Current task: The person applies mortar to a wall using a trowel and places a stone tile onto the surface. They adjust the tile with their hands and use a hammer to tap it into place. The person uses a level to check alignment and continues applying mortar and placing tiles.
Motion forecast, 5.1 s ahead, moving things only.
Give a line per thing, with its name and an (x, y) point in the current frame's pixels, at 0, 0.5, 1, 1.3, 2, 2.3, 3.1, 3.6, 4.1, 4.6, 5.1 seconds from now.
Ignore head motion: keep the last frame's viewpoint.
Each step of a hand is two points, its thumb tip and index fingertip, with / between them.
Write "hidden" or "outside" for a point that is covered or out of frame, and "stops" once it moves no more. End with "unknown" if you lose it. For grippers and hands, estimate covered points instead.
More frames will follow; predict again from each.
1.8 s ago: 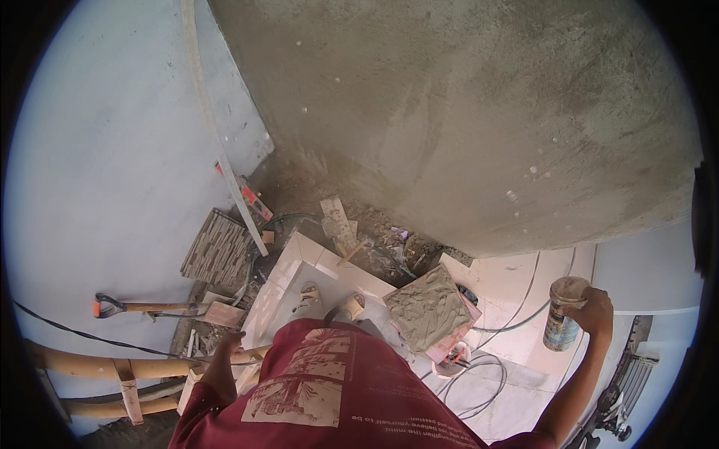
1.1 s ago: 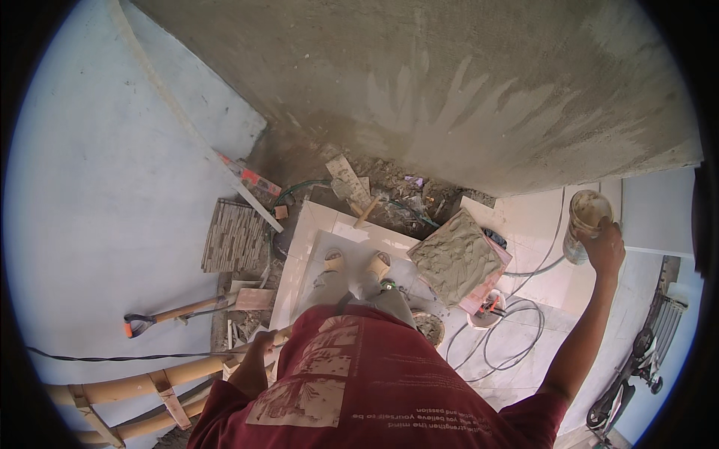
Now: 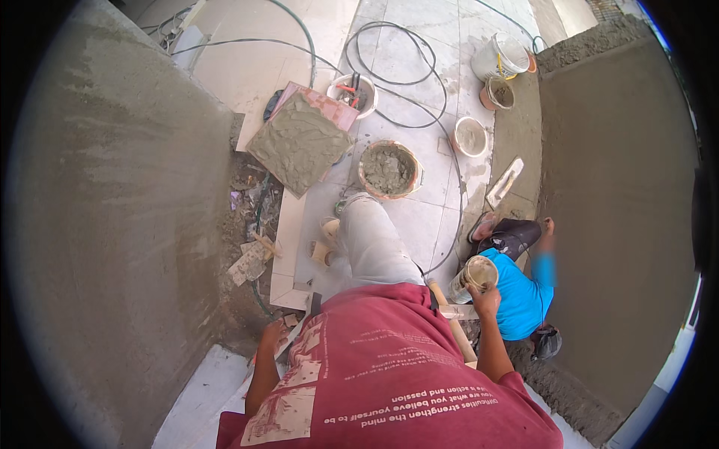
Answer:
small printed plastic water tub: (474, 278) (495, 234) (525, 229) (527, 202) (537, 65) (503, 53) (495, 68) (529, 47) (487, 59) (380, 119) (138, 221)
left hand: (276, 318)/(278, 320) (247, 254)/(243, 258) (381, 176)/(365, 178) (386, 134)/(371, 139) (477, 142)/(457, 151) (505, 162)/(493, 185) (526, 172)/(525, 195) (510, 182)/(506, 199) (477, 241)/(473, 247) (463, 276)/(463, 278) (408, 305)/(408, 305)
right hand: (466, 284)/(482, 283) (491, 244)/(498, 249) (520, 238)/(525, 243) (524, 212)/(529, 216) (538, 74)/(542, 73) (508, 60)/(507, 54) (499, 74)/(500, 71) (531, 57)/(532, 55) (493, 59)/(496, 58) (396, 118)/(393, 108) (133, 220)/(124, 192)

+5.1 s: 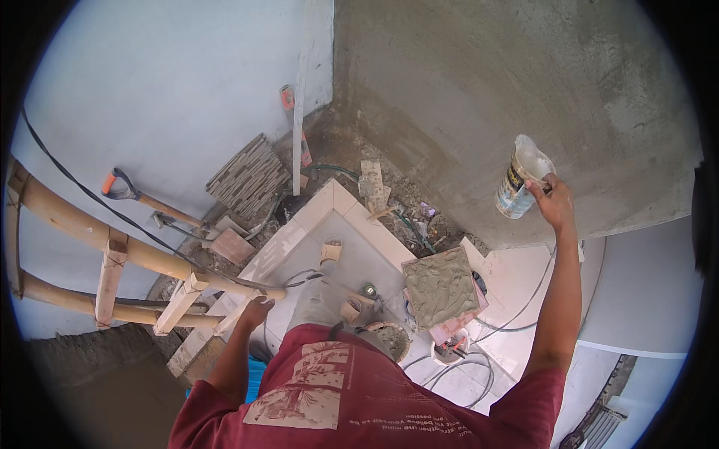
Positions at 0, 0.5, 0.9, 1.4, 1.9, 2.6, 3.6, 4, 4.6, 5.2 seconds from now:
small printed plastic water tub: (522, 182) (588, 229) (552, 252) (587, 220) (461, 43) (510, 194) (422, 141) (482, 53) (408, 324) (397, 305)
left hand: (269, 304)/(264, 300) (231, 254)/(230, 260) (258, 170)/(257, 171) (223, 208)/(222, 211) (255, 153)/(243, 151) (262, 237)/(253, 237) (282, 212)/(275, 212) (268, 203)/(260, 203) (302, 245)/(294, 246) (294, 231)/(283, 230)
right hand: (529, 185)/(542, 187) (595, 234)/(600, 247) (566, 254)/(571, 266) (589, 231)/(596, 238) (470, 47)/(484, 42) (513, 211)/(523, 217) (429, 155)/(446, 147) (491, 61)/(506, 73) (395, 332)/(403, 344) (382, 313)/(385, 321)

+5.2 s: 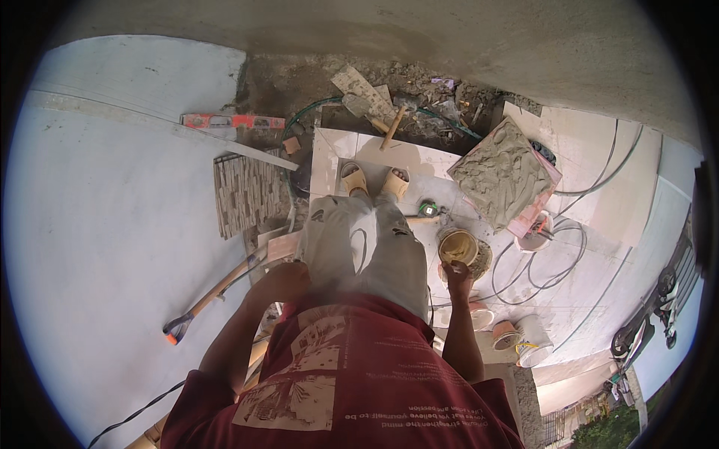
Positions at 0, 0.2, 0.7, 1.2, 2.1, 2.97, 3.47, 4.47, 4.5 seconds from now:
small printed plastic water tub: (457, 249) (459, 245) (444, 254) (427, 215) (431, 199) (431, 199) hidden hidden hidden
left hand: (307, 278)/(299, 278) (284, 269)/(286, 272) (279, 229)/(266, 197) (281, 174)/(265, 130) (297, 167)/(277, 125) (290, 82)/(290, 89) (270, 62)/(271, 62) stops
right hand: (444, 263)/(453, 263) (448, 258)/(453, 259) (436, 266)/(433, 268) (425, 226)/(422, 230) (447, 136)/(455, 132) (464, 138)/(472, 138) (420, 145)/(430, 151) (328, 86)/(329, 83) (324, 84)/(325, 81)

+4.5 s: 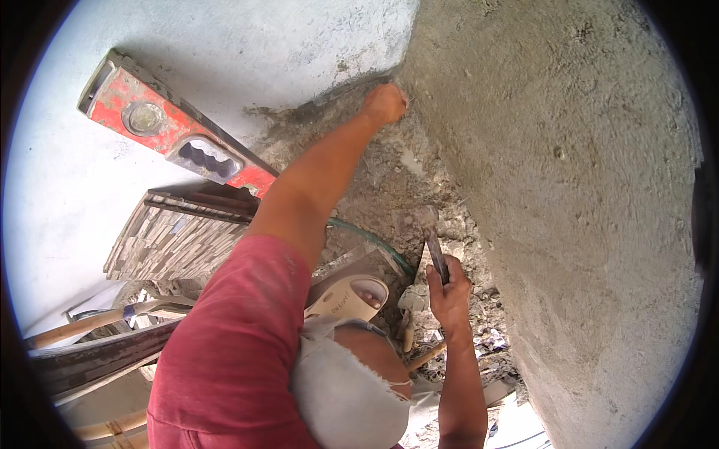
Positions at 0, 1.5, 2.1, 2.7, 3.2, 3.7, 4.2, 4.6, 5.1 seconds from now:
small dark-handled hammer: (433, 241) (397, 139) (419, 126) (395, 148) (417, 121) (404, 136) (420, 136) (418, 258) hidden
left hand: (400, 108)/(402, 108) (408, 104)/(399, 104) (406, 105)/(400, 103) (401, 102)/(395, 103) (414, 100)/(396, 98) (399, 105)/(394, 100) (402, 100)/(395, 95) (400, 94)/(390, 86) (402, 139)/(393, 121)
right hand: (434, 272)/(438, 263) (400, 162)/(407, 155) (409, 149)/(419, 140) (396, 165)/(402, 153) (402, 149)/(411, 143) (399, 157)/(406, 153) (405, 164)/(412, 167) (386, 255)/(396, 247) (414, 413)/(429, 411)

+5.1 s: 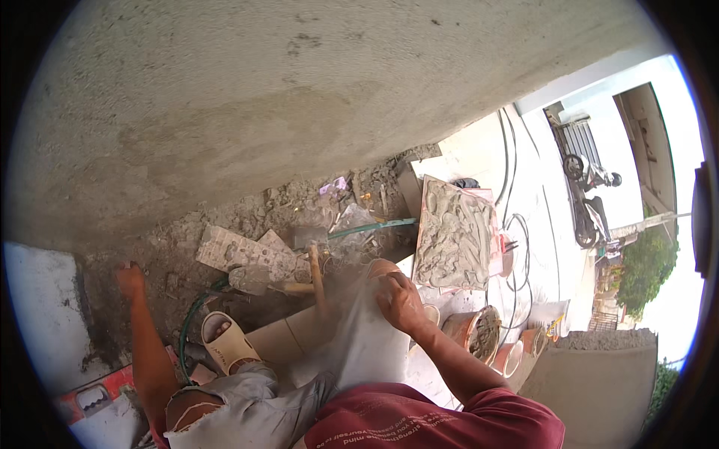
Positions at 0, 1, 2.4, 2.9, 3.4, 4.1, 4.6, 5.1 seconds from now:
stone-pattern tile with mortared back: (454, 235) (454, 235) (465, 236) (420, 232) (170, 220) (93, 211) (99, 198) (109, 185)
left hand: (131, 262)/(121, 265) (332, 201)/(315, 192) (426, 218)/(420, 222) (322, 205)/(326, 218) (66, 254)/(79, 264) (37, 259)/(49, 257) (45, 252)/(57, 245) (114, 228)/(139, 231)
right hand: (379, 297)/(383, 278) (472, 298)/(465, 298) (525, 275)/(523, 267) (527, 249)/(515, 250) (350, 213)/(358, 202) (133, 184)/(151, 173) (134, 164)/(150, 158) (136, 152)/(154, 149)

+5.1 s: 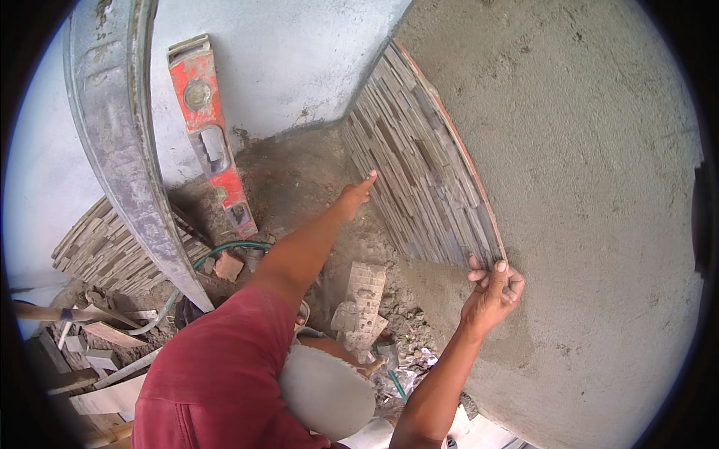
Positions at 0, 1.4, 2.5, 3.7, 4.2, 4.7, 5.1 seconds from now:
stone-pattern tile with mortared back: (421, 168) (419, 159) (415, 162) (396, 133) (420, 168) stops
left hand: (375, 170)/(362, 186) (372, 164)/(360, 180) (427, 159)/(379, 157) (394, 159)/(370, 140) (400, 218)/(380, 182) (402, 253)/(384, 208) (400, 249)/(387, 216)
right hand: (504, 262)/(502, 273) (504, 248)/(501, 260) (463, 283)/(467, 298) (276, 447)/(266, 446) (224, 435)/(225, 427) (266, 443)/(268, 438) (310, 440)/(310, 434)

